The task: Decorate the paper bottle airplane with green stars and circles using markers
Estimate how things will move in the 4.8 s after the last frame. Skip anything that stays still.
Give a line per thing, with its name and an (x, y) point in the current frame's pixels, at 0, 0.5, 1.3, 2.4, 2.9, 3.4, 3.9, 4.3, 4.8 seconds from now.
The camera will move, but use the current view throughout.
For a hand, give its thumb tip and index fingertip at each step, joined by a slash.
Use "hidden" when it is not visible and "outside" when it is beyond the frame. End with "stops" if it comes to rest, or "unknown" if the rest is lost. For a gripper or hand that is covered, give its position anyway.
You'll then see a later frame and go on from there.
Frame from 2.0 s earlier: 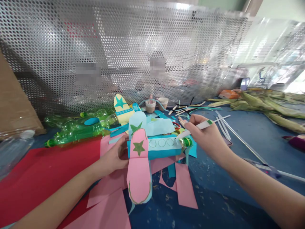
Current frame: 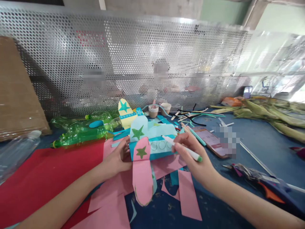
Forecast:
white marker with green end: (182, 148) (175, 162) (174, 159) (173, 159) (173, 159) (175, 158) (174, 158) (175, 157) (177, 156)
right hand: (176, 143)/(177, 147) (170, 158)/(172, 163) (168, 157)/(170, 160) (168, 156)/(169, 159) (168, 156)/(170, 160) (171, 154)/(172, 159) (170, 154)/(173, 160) (169, 154)/(172, 159) (172, 152)/(175, 159)

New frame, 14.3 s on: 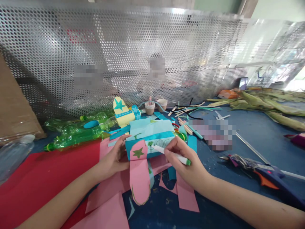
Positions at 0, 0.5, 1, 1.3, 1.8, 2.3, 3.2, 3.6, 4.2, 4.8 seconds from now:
right hand: (166, 151)/(170, 157) (167, 151)/(171, 157) (168, 149)/(174, 156) (168, 149)/(174, 156) (169, 148)/(175, 156) (169, 147)/(176, 155) (170, 147)/(175, 155) (169, 147)/(173, 155) (165, 151)/(170, 157) (165, 151)/(170, 158)

